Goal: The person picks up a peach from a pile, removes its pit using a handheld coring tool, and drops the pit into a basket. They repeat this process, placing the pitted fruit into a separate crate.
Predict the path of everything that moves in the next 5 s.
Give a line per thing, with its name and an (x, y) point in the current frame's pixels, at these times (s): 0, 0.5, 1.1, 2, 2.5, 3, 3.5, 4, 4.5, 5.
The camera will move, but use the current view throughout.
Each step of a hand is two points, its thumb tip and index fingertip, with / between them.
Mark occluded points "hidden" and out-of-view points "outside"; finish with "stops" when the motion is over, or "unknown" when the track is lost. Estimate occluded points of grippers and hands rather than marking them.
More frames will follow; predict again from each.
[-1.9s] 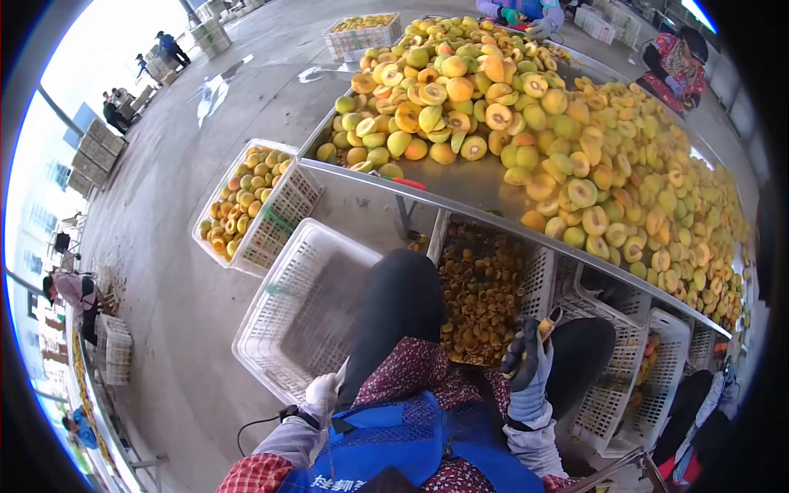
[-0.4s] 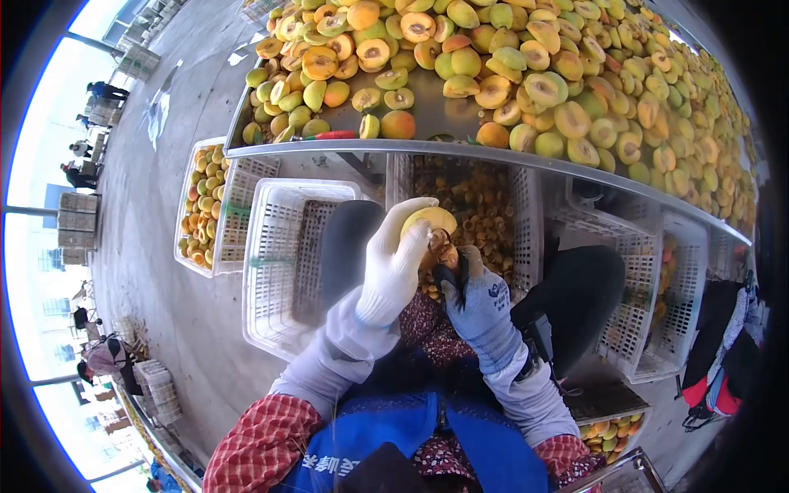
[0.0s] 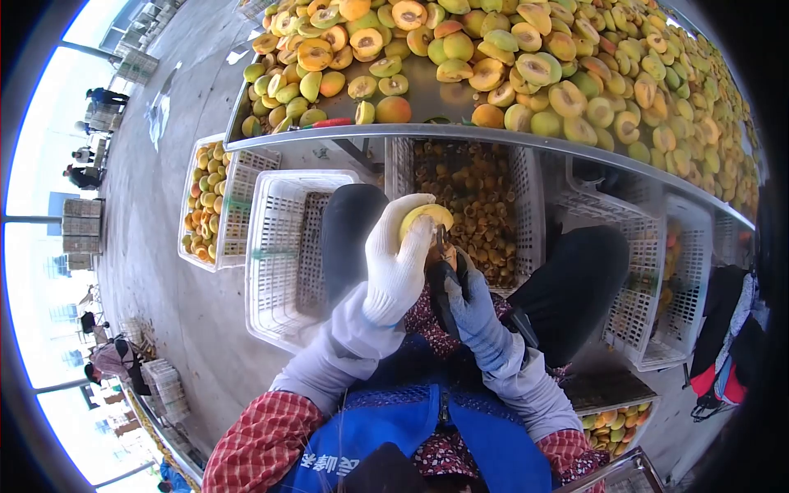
wooden-handled coring tool: (448, 251) (472, 239) (444, 277) (454, 298) (460, 305) (448, 293) (475, 278) (477, 268) (486, 206) (456, 242)
yellow-orange peach half: (425, 224) (434, 261) (426, 252) (449, 260) (461, 269) (454, 260) (425, 264) hidden hidden hidden
small yellow-green peach half: (365, 113) (365, 113) (365, 113) (365, 113) (365, 113) (365, 113) (365, 113) (367, 112) (456, 199) (420, 230)
left hand: (423, 220)/(429, 200) (441, 237)/(454, 223) (424, 240)/(437, 230) (464, 269)/(468, 245) (468, 267)/(481, 257) (441, 248)/(459, 246) (400, 243)/(421, 243) (384, 121)/(358, 114) (439, 210)/(462, 186) (401, 207)/(437, 204)
right hand: (438, 282)/(450, 247) (461, 257)/(472, 221) (435, 304)/(450, 266) (466, 289)/(446, 320) (474, 297)/(453, 329) (464, 285)/(447, 318) (488, 282)/(456, 292) (486, 264)/(462, 281) (496, 202)/(468, 212) (455, 265)/(458, 242)

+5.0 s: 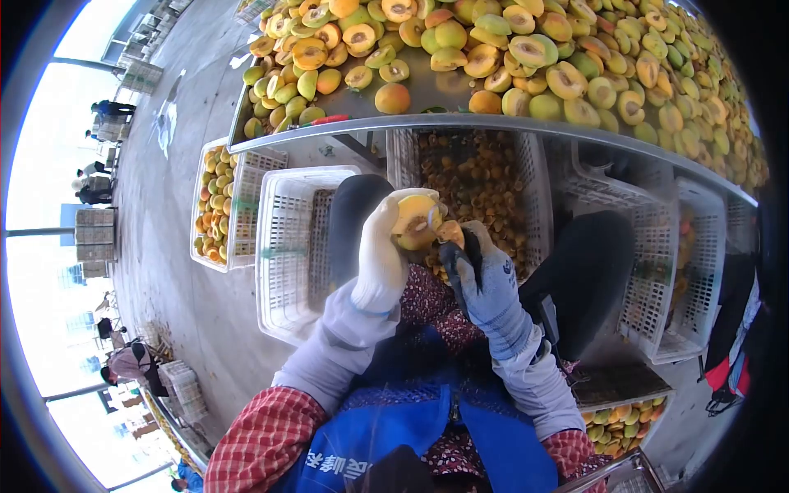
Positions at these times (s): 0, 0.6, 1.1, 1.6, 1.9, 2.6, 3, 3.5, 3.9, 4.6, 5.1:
wooden-handled coring tool: (449, 232) (448, 273) (449, 278) (459, 273) (454, 276) (455, 285) (461, 275) (474, 233) (470, 217) (457, 271) (479, 295)
small yellow-green peach half: (415, 222) (426, 247) (437, 252) (447, 249) (447, 251) (461, 255) (294, 224) hidden hidden hidden hidden
red-blushed orange peach half: (392, 99) (392, 99) (392, 99) (392, 99) (392, 99) (392, 99) (392, 99) (395, 95) (444, 204) (444, 246) (467, 250)
left hand: (390, 198)/(428, 194) (421, 230)/(437, 225) (431, 241)/(442, 237) (447, 236)/(452, 230) (455, 235)/(463, 239) (448, 225)/(476, 247) (299, 210)/(302, 208) (415, 101)/(389, 91) (432, 171)/(463, 166) (457, 239)/(470, 234) (470, 264)/(497, 233)
right hand: (448, 256)/(452, 232) (442, 298)/(451, 259) (442, 305)/(452, 265) (445, 302)/(459, 260) (446, 303)/(457, 260) (471, 274)/(454, 309) (478, 267)/(456, 303) (483, 233)/(461, 256) (467, 243)/(471, 216) (449, 296)/(462, 261) (493, 280)/(484, 323)

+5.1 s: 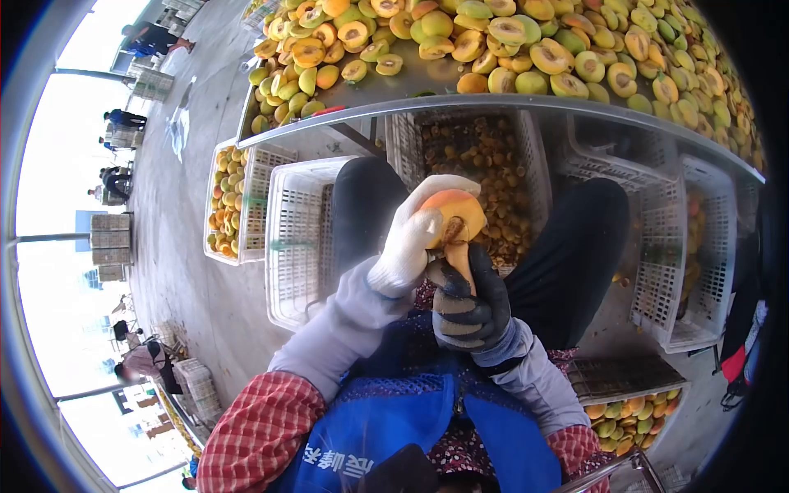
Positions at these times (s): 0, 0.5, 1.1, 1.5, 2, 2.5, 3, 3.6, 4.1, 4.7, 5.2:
wooden-handled coring tool: (457, 255) (452, 226) (490, 168) (462, 185) (438, 238) (449, 241) (452, 247) (453, 247) (453, 248) (460, 246) (474, 221)
red-blushed orange peach half: (451, 218) (295, 200) (314, 205) (325, 208) stops
greenish peach half: (390, 64) (390, 64) (439, 100) (432, 194) (428, 211) (439, 217) (444, 218) (441, 218) (444, 220) (451, 220) (438, 219)
left hand: (436, 214)/(471, 191) (296, 184)/(286, 181) (437, 115)/(445, 80) (422, 156)/(447, 169) (410, 193)/(432, 193) (415, 207)/(437, 198) (427, 199)/(446, 202) (423, 208)/(440, 202) (426, 215)/(441, 201) (430, 199)/(452, 199) (421, 207)/(445, 199)
right hand: (473, 241)/(462, 283) (465, 220)/(443, 245) (481, 176)/(467, 180) (445, 219)/(453, 190) (436, 264)/(444, 232) (443, 272)/(452, 232) (443, 274)/(447, 240) (447, 277)/(445, 239) (446, 278)/(447, 240) (446, 274)/(456, 235) (449, 230)/(444, 229)

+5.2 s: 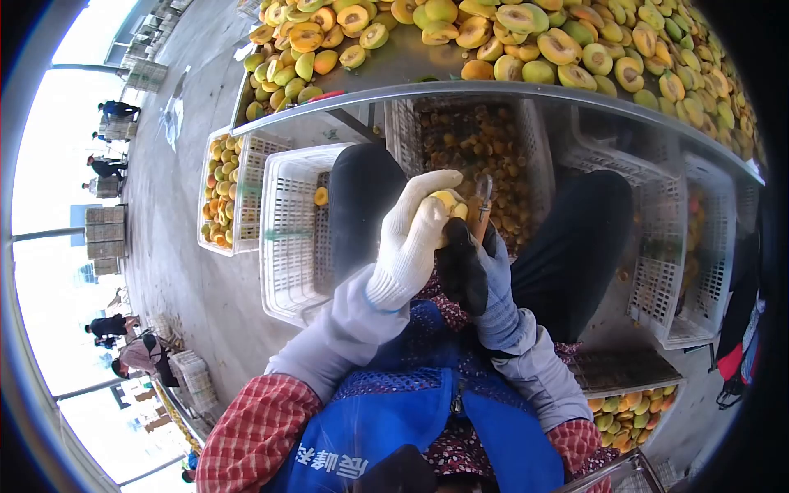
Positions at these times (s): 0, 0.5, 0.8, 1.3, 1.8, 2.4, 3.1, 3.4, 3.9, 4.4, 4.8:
wooden-handled coring tool: (482, 212) (445, 243) (447, 253) (455, 264) (434, 281) (449, 245) (480, 194) (453, 174) (443, 223) (442, 239) (447, 252)
greenish peach half: (448, 210) (434, 231) (439, 230) (443, 233) (427, 240) (337, 218) hidden hidden hidden hidden hidden
yellow peach half: (353, 57) (353, 57) (353, 57) (353, 57) (353, 57) (353, 57) (380, 61) (443, 167) (437, 196) (443, 212) (460, 219)
left hand: (431, 197)/(453, 188) (417, 194)/(445, 208) (430, 205)/(449, 215) (444, 216)/(455, 220) (437, 229)/(443, 233) (304, 194)/(341, 191) (386, 54)/(373, 43) (430, 128)/(452, 138) (406, 182)/(430, 166) (432, 185)/(452, 192) (453, 189)/(477, 202)
right hand: (456, 221)/(451, 219) (445, 266)/(455, 249) (443, 277)/(442, 245) (469, 253)/(442, 294) (449, 265)/(423, 301) (465, 233)/(446, 256) (489, 185)/(465, 201) (453, 191)/(455, 178) (433, 252)/(444, 216) (436, 259)/(437, 240) (465, 237)/(443, 273)

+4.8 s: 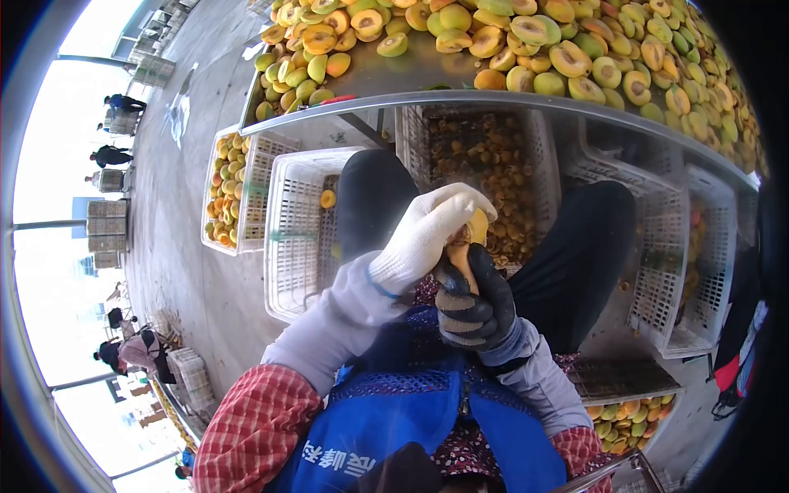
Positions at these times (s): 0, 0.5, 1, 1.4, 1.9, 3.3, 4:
wooden-handled coring tool: (460, 259) (466, 240) (478, 196) (487, 184) (514, 193) (464, 249) (462, 263)
yellow peach half: (470, 227) (318, 196) (325, 207) (330, 215) stops
green-skinned peach half: (392, 44) (392, 44) (405, 43) (453, 167) (475, 184) (449, 217) (464, 226)
left hand: (469, 198)/(491, 212) (319, 171)/(325, 176) (416, 46)/(400, 39) (460, 150)/(462, 147) (452, 183)/(456, 147) (459, 211)/(467, 202) (471, 217)/(484, 207)
right hand: (477, 245)/(456, 280) (479, 229)/(463, 257) (491, 196)/(464, 205) (469, 205)/(477, 188) (490, 197)/(482, 192) (451, 270)/(451, 250) (475, 257)/(448, 270)

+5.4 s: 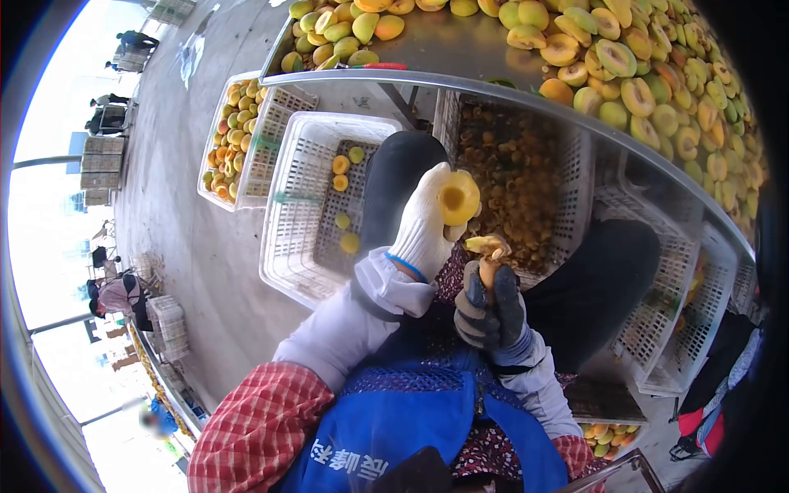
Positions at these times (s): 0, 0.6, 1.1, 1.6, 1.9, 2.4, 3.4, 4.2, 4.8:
wooden-handled coring tool: (489, 267) (498, 234) (514, 210) (510, 216) (521, 221) (537, 223) (519, 257) (522, 260) (546, 231)
green-skinned peach half: (456, 197) (315, 183) (315, 183) (315, 183) (315, 183) (315, 183) (315, 183) hidden hidden
large yellow peach half: hidden hidden hidden (449, 53) (459, 51) (470, 49) (518, 224) (399, 200) hidden
large orange peach half: (388, 27) (388, 27) (388, 27) (543, 66) (542, 78) (542, 78) (542, 78) (542, 78) (553, 72)
red-handled knife: (387, 67) (387, 67) (387, 67) (455, 70) stops
left hand: (442, 172)/(467, 182) (312, 82)/(311, 85) outside (483, 14)/(478, 6) (455, 46)/(438, 25) (477, 52)/(464, 39) (523, 219)/(529, 201) (380, 177)/(395, 174) (572, 91)/(540, 62)
right hand: (508, 266)/(475, 293) (514, 228)/(483, 246) (524, 205)/(499, 215) (522, 207)/(497, 217) (531, 212)/(505, 222) (549, 217)/(521, 229) (501, 283)/(525, 252) (535, 250)/(521, 271) (559, 231)/(532, 242)

